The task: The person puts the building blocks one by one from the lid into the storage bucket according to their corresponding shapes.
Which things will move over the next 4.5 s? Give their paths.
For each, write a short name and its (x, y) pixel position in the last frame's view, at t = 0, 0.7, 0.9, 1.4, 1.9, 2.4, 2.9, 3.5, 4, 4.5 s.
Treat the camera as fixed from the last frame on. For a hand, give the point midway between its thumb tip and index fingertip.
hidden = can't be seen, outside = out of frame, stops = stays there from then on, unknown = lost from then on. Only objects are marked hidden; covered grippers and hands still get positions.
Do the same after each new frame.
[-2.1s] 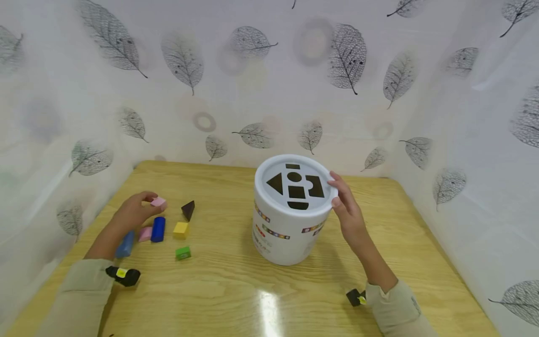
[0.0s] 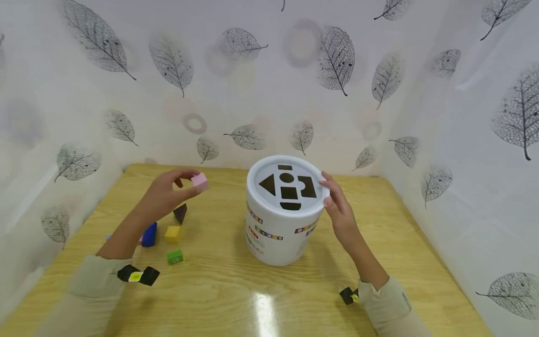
pink cube block: (200, 183) (247, 172) (265, 175) (291, 186) (290, 189) hidden hidden hidden hidden hidden
left hand: (200, 181) (249, 174) (266, 177) (291, 187) (291, 190) (282, 187) (245, 181) (197, 198) (181, 211) (183, 212)

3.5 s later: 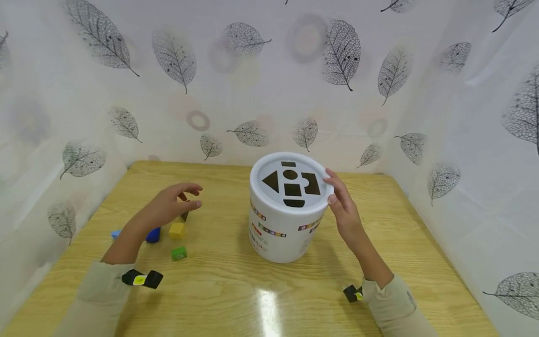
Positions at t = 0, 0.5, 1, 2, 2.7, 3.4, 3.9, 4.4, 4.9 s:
dark brown triangular block: (184, 214) (184, 214) (183, 210) (185, 208) (193, 202) (210, 189) (232, 177) (251, 169) (269, 172)
left hand: (200, 196) (184, 208) (187, 209) (192, 207) (199, 201) (220, 187) (239, 174) (257, 169) (274, 172)

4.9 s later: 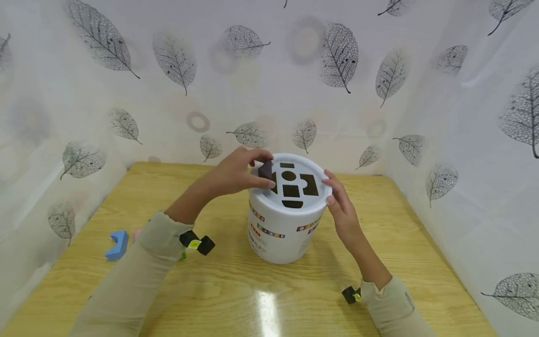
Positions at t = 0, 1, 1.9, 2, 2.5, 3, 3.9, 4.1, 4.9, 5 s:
left hand: (273, 173) (278, 179) (279, 179) (278, 179) (252, 173) (212, 185) (179, 222) (180, 228) stops

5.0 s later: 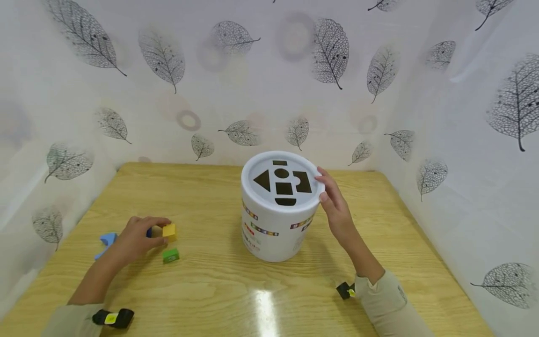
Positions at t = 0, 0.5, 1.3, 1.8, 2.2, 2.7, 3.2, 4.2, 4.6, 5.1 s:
yellow cube block: (169, 231) (173, 229) (204, 204) (225, 181) (258, 177) (284, 180) (285, 184) hidden hidden hidden
left hand: (169, 231) (173, 227) (204, 204) (225, 182) (257, 179) (283, 181) (285, 184) (250, 178) (213, 193) (184, 226)

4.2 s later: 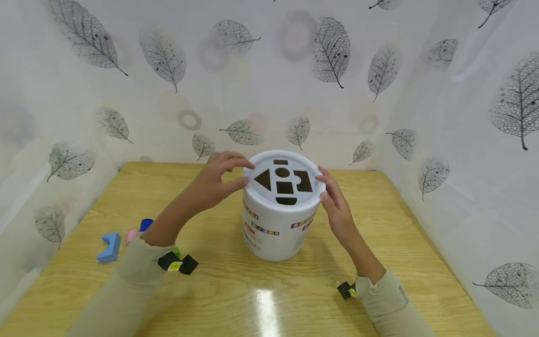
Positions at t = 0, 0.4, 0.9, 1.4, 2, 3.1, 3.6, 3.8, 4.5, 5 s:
green rectangular block: (177, 253) (177, 253) (177, 253) (177, 253) (172, 254) (200, 225) (219, 201) (227, 191) (249, 172) (258, 166)
left hand: (251, 177) (213, 192) (185, 225) (175, 247) (171, 256) (198, 226) (217, 201) (226, 192) (247, 171) (255, 164)

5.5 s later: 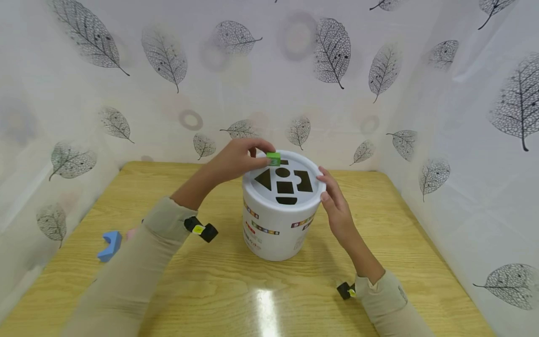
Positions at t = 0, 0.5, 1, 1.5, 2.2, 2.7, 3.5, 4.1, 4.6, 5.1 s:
left hand: (272, 159) (280, 157) (280, 159) (278, 160) (270, 158) (225, 166) (155, 205) (146, 224) (147, 223) (151, 219)

